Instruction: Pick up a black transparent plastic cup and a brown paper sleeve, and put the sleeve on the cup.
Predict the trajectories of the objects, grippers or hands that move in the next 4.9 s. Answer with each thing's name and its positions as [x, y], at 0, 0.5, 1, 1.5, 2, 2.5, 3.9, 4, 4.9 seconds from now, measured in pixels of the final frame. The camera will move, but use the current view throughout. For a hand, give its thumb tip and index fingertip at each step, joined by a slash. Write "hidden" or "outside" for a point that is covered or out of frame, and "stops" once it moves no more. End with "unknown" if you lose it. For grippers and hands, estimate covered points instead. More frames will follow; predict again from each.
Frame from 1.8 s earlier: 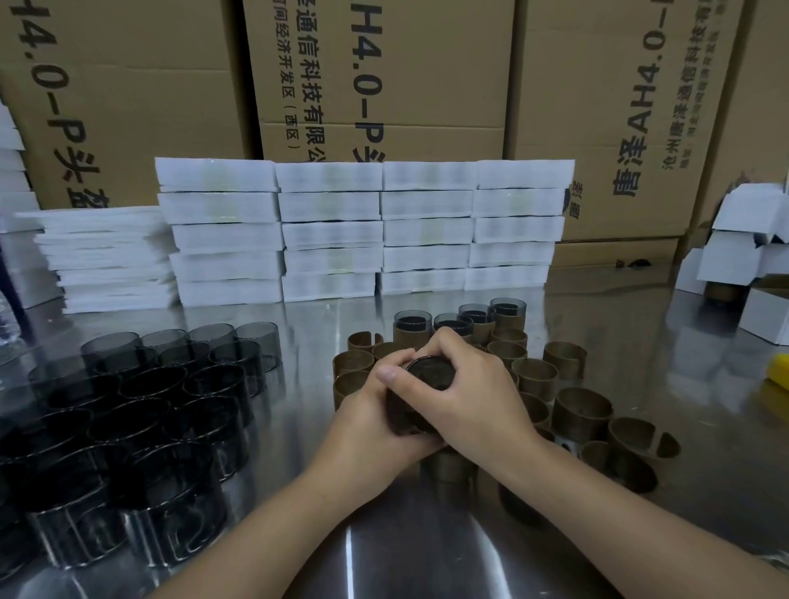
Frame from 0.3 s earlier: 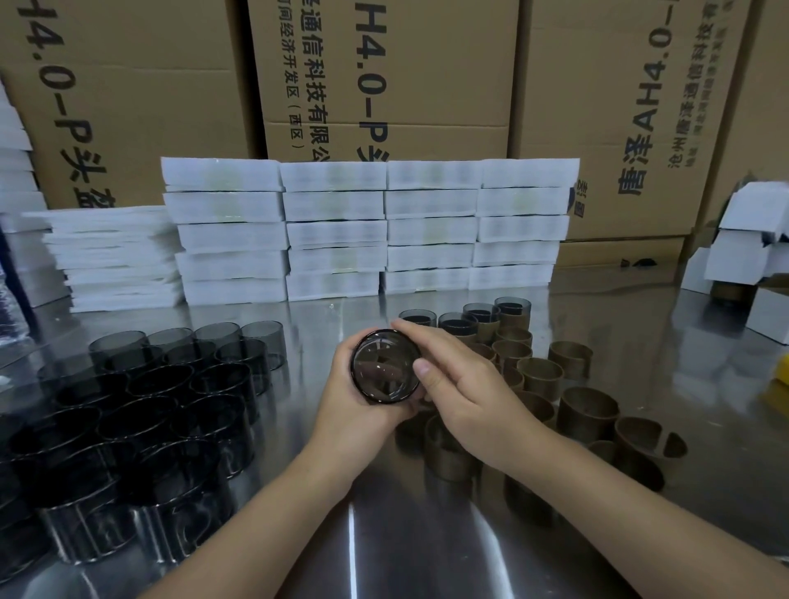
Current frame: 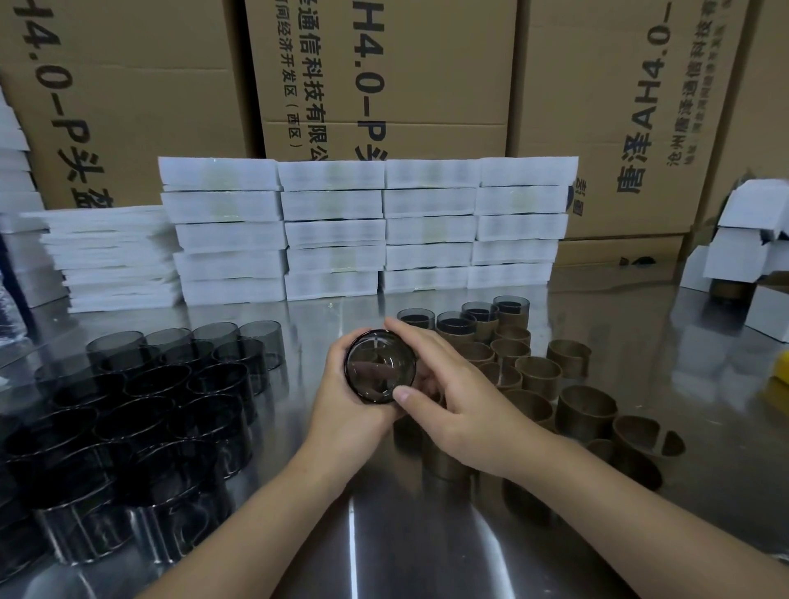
smoky black transparent cup: [380, 367] [385, 367] [394, 367] [401, 371] [404, 365] [400, 362] [429, 345] [429, 345] [435, 351]
left hand: [406, 404]/[383, 338] [415, 404]/[386, 337] [423, 405]/[403, 347] [454, 411]/[418, 348] [427, 376]/[386, 342] [396, 346]/[412, 334] [418, 367]/[431, 332] [421, 368]/[435, 334] [440, 396]/[424, 334]
right hand: [392, 389]/[380, 316] [376, 403]/[385, 325] [371, 408]/[389, 330] [403, 354]/[400, 334] [439, 328]/[403, 329] [399, 360]/[392, 346] [435, 312]/[386, 346] [437, 312]/[385, 345] [420, 338]/[417, 331]

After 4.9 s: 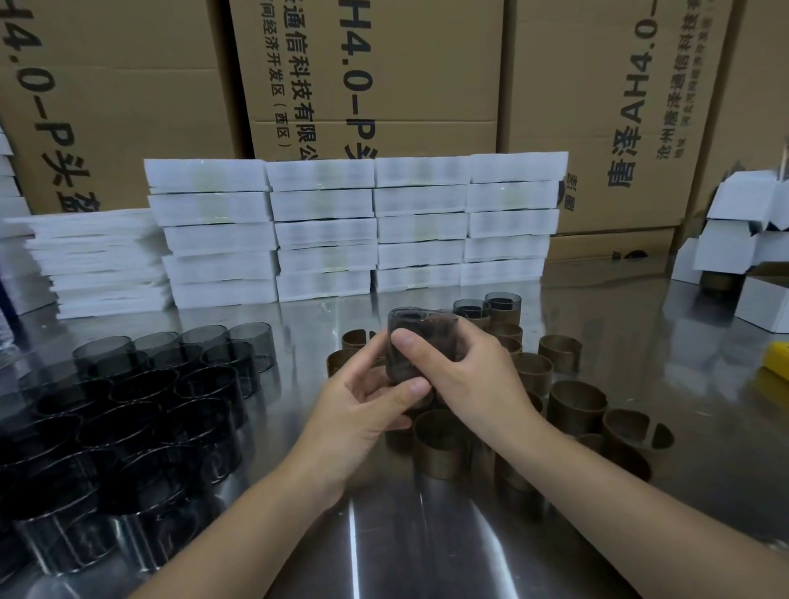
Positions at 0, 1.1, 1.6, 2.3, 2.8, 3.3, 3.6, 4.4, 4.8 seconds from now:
smoky black transparent cup: [422, 350] [414, 337] [403, 344] [406, 359] [420, 371] [418, 377] [417, 376] [346, 345] [306, 348]
left hand: [427, 395]/[412, 332] [398, 359]/[431, 351] [395, 356]/[415, 348] [373, 331]/[438, 370] [397, 357]/[454, 398] [392, 347]/[455, 406] [385, 335]/[454, 404] [308, 317]/[387, 337] [254, 324]/[334, 335]
right hand: [404, 337]/[405, 330] [432, 301]/[382, 338] [433, 312]/[408, 313] [372, 389]/[380, 310] [380, 370]/[384, 334] [395, 343]/[387, 335] [398, 335]/[387, 331] [406, 337]/[398, 353] [409, 416]/[436, 438]

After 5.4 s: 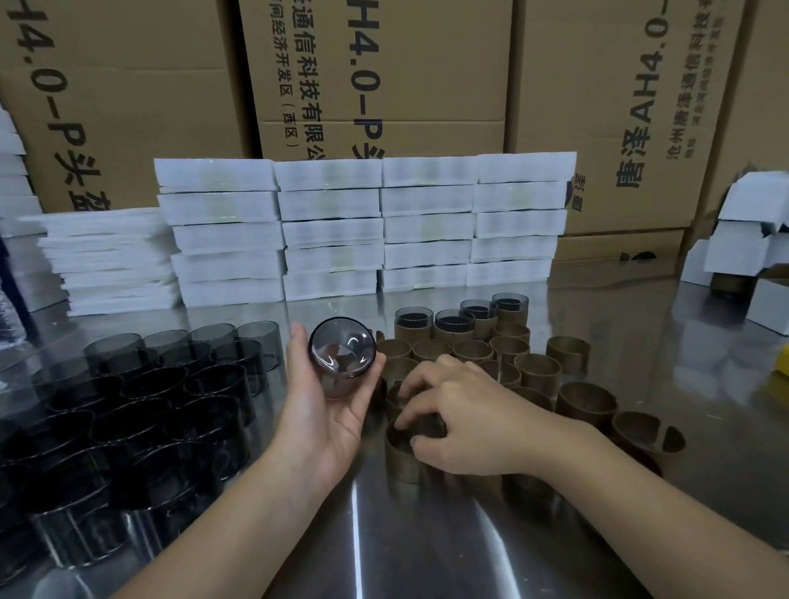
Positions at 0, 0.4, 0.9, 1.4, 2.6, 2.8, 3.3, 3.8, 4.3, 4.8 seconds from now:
smoky black transparent cup: [341, 354] [353, 355] [327, 355] [373, 361] [397, 368] [398, 369] [393, 363] [396, 366] stops
brown paper sleeve: [413, 450] [404, 453] [408, 392] [414, 338] [415, 370] [412, 372] [381, 365] [381, 367] [377, 398] [393, 373]
left hand: [303, 318]/[351, 336] [338, 325]/[365, 333] [309, 323]/[291, 315] [339, 325]/[377, 327] [423, 374]/[410, 336] [430, 384]/[412, 339] [396, 371]/[389, 331] [399, 377]/[403, 337] [390, 353]/[415, 344] [364, 326]/[415, 339]
right hand: [396, 435]/[380, 422] [392, 441]/[373, 429] [404, 383]/[393, 369] [439, 323]/[425, 307] [436, 342]/[428, 348] [432, 345]/[427, 341] [419, 354]/[403, 323] [422, 353]/[406, 329] [424, 310]/[386, 345] [422, 321]/[397, 343]

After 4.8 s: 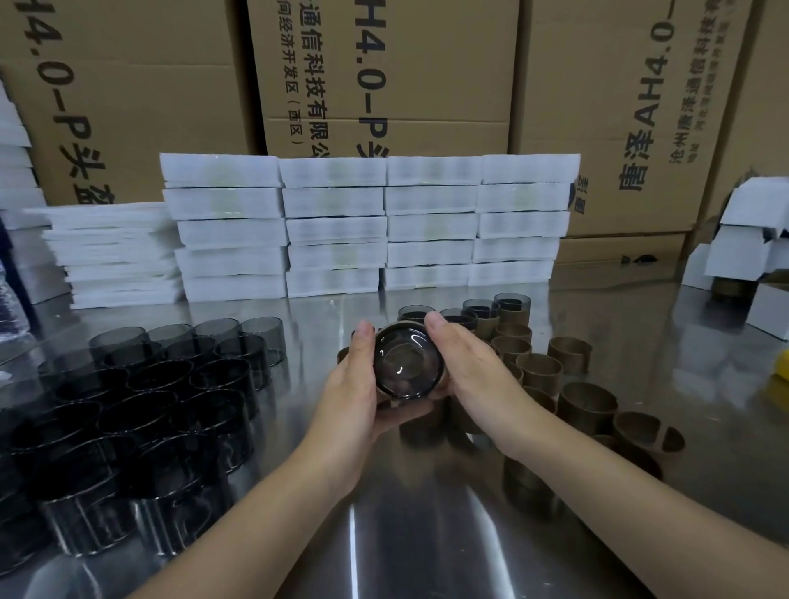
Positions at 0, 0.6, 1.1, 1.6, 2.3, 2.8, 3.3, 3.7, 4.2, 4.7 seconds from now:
smoky black transparent cup: [407, 362] [402, 363] [399, 363] [399, 366] [400, 363] [400, 364] [400, 366] [402, 368] [383, 293] hidden
brown paper sleeve: [404, 367] [401, 369] [399, 368] [399, 371] [400, 368] [400, 369] [398, 375] [400, 378] [380, 296] hidden
left hand: [371, 323]/[419, 337] [359, 319]/[402, 336] [357, 323]/[403, 340] [359, 323]/[404, 342] [361, 323]/[404, 340] [362, 324]/[405, 342] [364, 327]/[402, 341] [366, 327]/[402, 339] [421, 370]/[439, 384] unknown
right hand: [429, 318]/[402, 340] [422, 318]/[388, 342] [424, 319]/[385, 338] [422, 320]/[383, 339] [425, 320]/[384, 337] [417, 318]/[384, 346] [413, 326]/[408, 373] [412, 334]/[393, 377] [388, 285]/[388, 290] unknown

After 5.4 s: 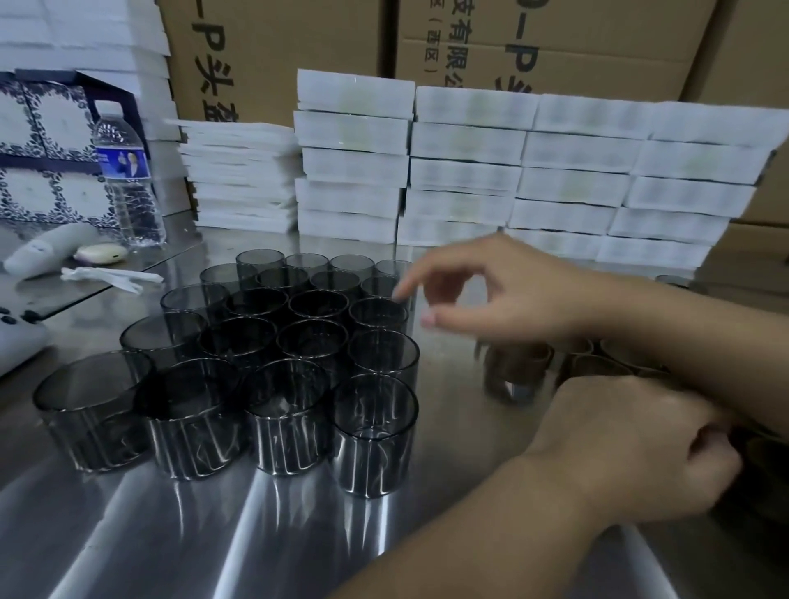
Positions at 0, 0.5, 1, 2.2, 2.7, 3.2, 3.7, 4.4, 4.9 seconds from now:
smoky black transparent cup: [372, 435] hidden hidden [608, 380] [615, 394] [632, 398] [641, 402] [622, 408] [593, 385]

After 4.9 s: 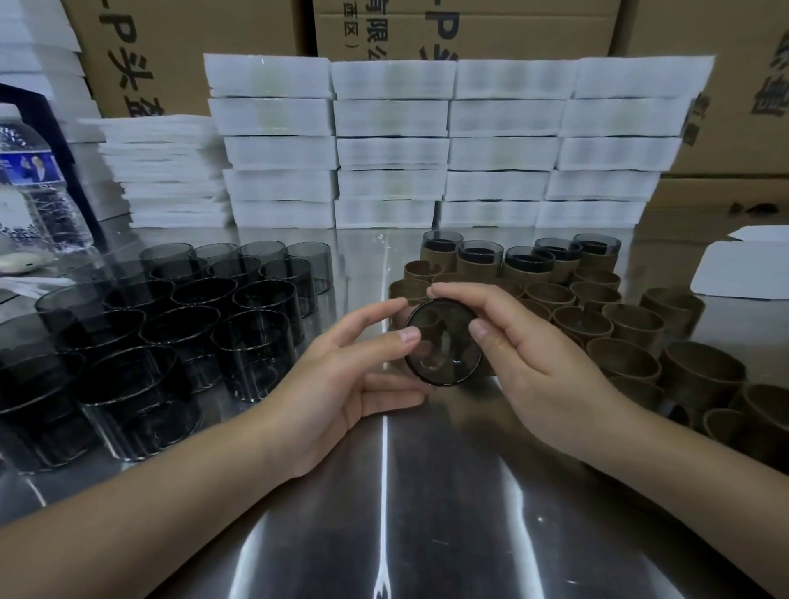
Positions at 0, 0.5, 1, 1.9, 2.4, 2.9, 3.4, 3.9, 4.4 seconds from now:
smoky black transparent cup: [444, 342] [441, 341] [449, 344] [448, 330] [455, 328] [446, 343] stops
left hand: [414, 339]/[417, 300] [411, 338]/[422, 302] [423, 335]/[439, 312] [444, 376]/[428, 330] [438, 348]/[471, 319] [465, 406]/[453, 314] [447, 389]/[465, 325] [450, 399]/[455, 305] [460, 401]/[447, 294]
right hand: [464, 325]/[428, 290] [422, 386]/[422, 290] [425, 401]/[420, 287] [443, 343]/[437, 291] [485, 295]/[400, 320] [418, 353]/[424, 316] [471, 315]/[417, 339] [468, 303]/[412, 332] [445, 335]/[435, 310]

